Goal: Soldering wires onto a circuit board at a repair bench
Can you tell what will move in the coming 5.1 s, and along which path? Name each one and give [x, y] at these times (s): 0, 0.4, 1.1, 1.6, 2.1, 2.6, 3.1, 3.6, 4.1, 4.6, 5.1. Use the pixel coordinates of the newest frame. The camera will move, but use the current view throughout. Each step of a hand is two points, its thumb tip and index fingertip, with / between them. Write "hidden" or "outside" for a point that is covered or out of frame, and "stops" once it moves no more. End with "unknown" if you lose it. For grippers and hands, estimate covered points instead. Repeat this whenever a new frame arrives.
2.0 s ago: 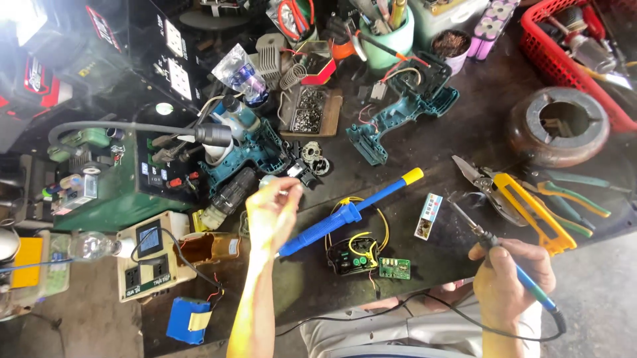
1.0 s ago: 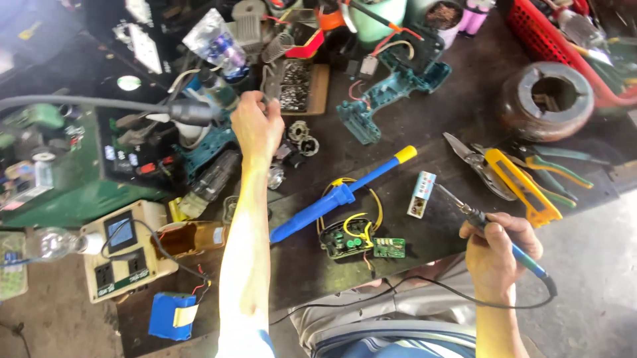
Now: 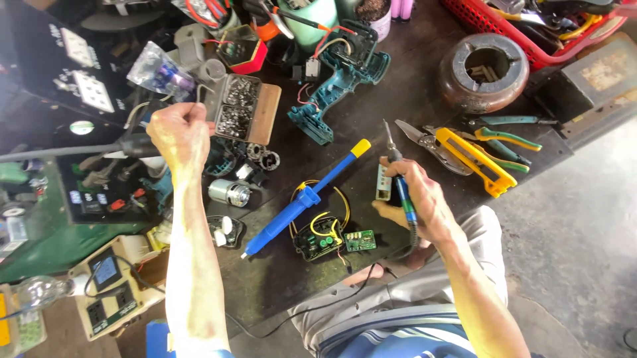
blue-handled soldering iron: [400, 179] [480, 202] [518, 224] [464, 193] [497, 265] [439, 242] [427, 240] stops
metal solder tray with spring holder: [243, 109] [280, 144] [388, 198] stops
small blue and white flux box: [383, 180] [446, 194] [477, 211] [444, 184] stops
left hand: [198, 109]/[205, 107] [235, 134]/[241, 142] [359, 180]/[358, 192] [321, 230]/[318, 216] [352, 208]/[357, 206] [354, 204]/[357, 203] [352, 203]/[356, 205] stops
right hand: [379, 207]/[388, 176] [438, 208]/[463, 201] [471, 220]/[497, 228] [437, 198]/[450, 190] [481, 265]/[476, 238] [412, 236]/[421, 227] [403, 234]/[407, 228] [399, 232]/[405, 223] stops

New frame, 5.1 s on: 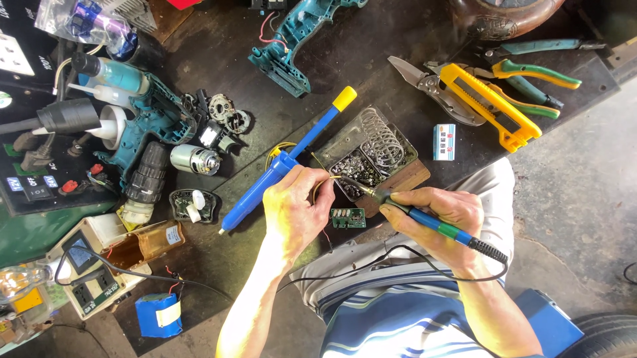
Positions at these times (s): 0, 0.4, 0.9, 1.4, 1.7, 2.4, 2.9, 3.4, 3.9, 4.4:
blue-handled soldering iron: [414, 213] [411, 215] [412, 216] [426, 208] [426, 207] [425, 207] [424, 208] [424, 208] [415, 234] [361, 235]
small green circuit board: [348, 218] [348, 218] [348, 218] [348, 218] [348, 218] [348, 218] [348, 218] [348, 218] [348, 218] [336, 231]
black lamp module with yellow wires: hidden hidden hidden [298, 210] [303, 216] [300, 217] [300, 216] [301, 215] [300, 213] [285, 227]
left hand: [326, 178]/[331, 183] [325, 179]/[330, 182] [325, 177]/[331, 179] [319, 191]/[319, 192] [325, 199]/[324, 198] [326, 197]/[323, 195] [325, 197]/[325, 196] [326, 197]/[327, 196] [301, 230]/[300, 227] [274, 243]/[273, 238]
right hand: [385, 208]/[393, 196] [386, 210]/[388, 203] [385, 211]/[387, 202] [405, 204]/[409, 200] [412, 203]/[414, 202] [414, 206]/[416, 201] [414, 205]/[416, 200] [415, 208]/[417, 201] [382, 265]/[395, 245] [346, 244]/[344, 246]

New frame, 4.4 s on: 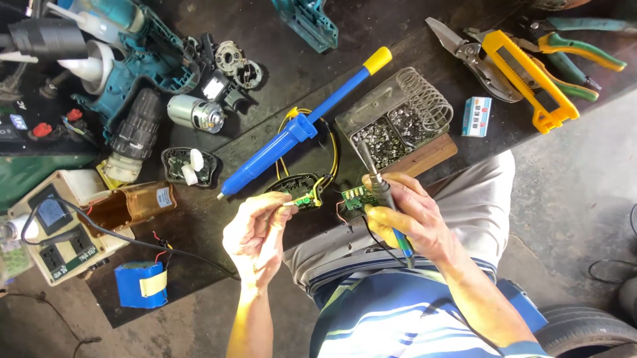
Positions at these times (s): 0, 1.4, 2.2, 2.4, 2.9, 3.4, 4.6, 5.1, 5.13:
blue-handled soldering iron: [386, 204] [385, 223] [386, 219] [384, 217] [382, 217] [384, 216] [382, 214] [426, 224] [428, 224]
black lamp module with yellow wires: [296, 193] [292, 195] [288, 206] [284, 204] [279, 192] [282, 199] [277, 193] stops
left hand: [286, 209]/[286, 202] [335, 237]/[335, 240] [331, 239]/[330, 227] [329, 242]/[328, 231] [297, 231]/[283, 217] [302, 224]/[304, 212] [322, 220]/[328, 210] stops
right hand: [366, 213]/[368, 214] [375, 227]/[373, 235] [364, 216]/[376, 230] [364, 218]/[373, 230] [363, 215]/[372, 228] [364, 213]/[371, 227] [365, 215]/[368, 225] [417, 242]/[434, 236] [420, 242]/[433, 230]

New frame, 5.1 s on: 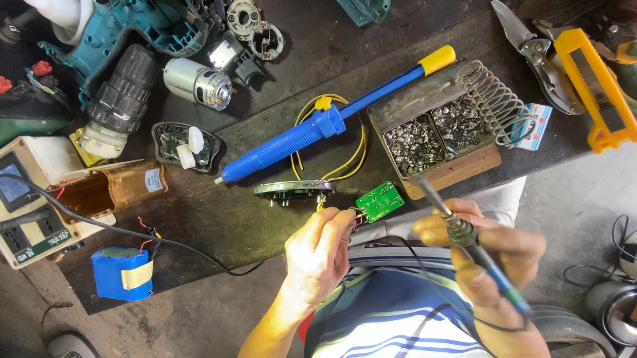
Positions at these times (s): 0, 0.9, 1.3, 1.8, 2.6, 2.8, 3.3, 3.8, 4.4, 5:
blue-handled soldering iron: [473, 249] [472, 221] [481, 205] [472, 209] [473, 213] [500, 213] [465, 202] [462, 204] [468, 200] [475, 197]
right hand: [463, 269]/[477, 256] [439, 245]/[449, 214] [477, 224]/[461, 193] [437, 221]/[441, 200] [440, 224]/[444, 212] [477, 218]/[484, 200] [428, 203]/[436, 196] [422, 202]/[433, 193] [437, 202]/[444, 197] [446, 195]/[448, 192]

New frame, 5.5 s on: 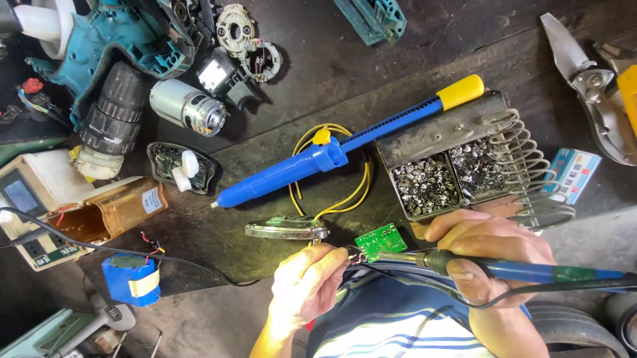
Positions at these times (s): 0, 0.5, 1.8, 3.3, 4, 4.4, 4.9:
left hand: [343, 262]/[344, 253] [341, 269]/[336, 263] [339, 269]/[336, 256] [356, 259]/[361, 250] [350, 269]/[353, 259] [357, 263]/[359, 254] [357, 264]/[359, 251]
right hand: [456, 266]/[459, 247] [469, 268]/[455, 260] [469, 267]/[452, 263] [459, 256]/[466, 257] [461, 251]/[469, 253] [467, 250]/[472, 247] [465, 244]/[471, 246]

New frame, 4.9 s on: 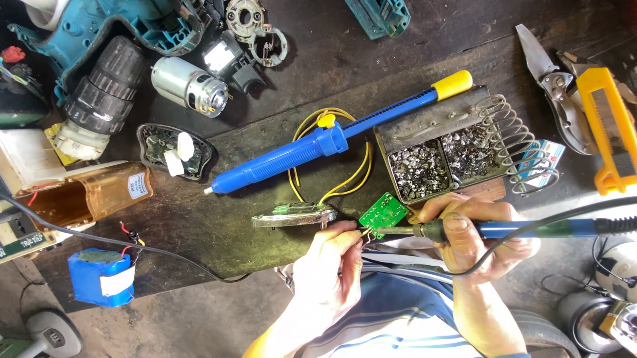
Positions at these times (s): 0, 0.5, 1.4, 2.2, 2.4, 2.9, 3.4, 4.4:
right hand: [458, 219]/[462, 223] [452, 219]/[455, 224] [443, 220]/[446, 237] [440, 223]/[446, 245] [441, 222]/[448, 245] [443, 224]/[448, 247] [443, 222]/[447, 234] [447, 219]/[452, 225]

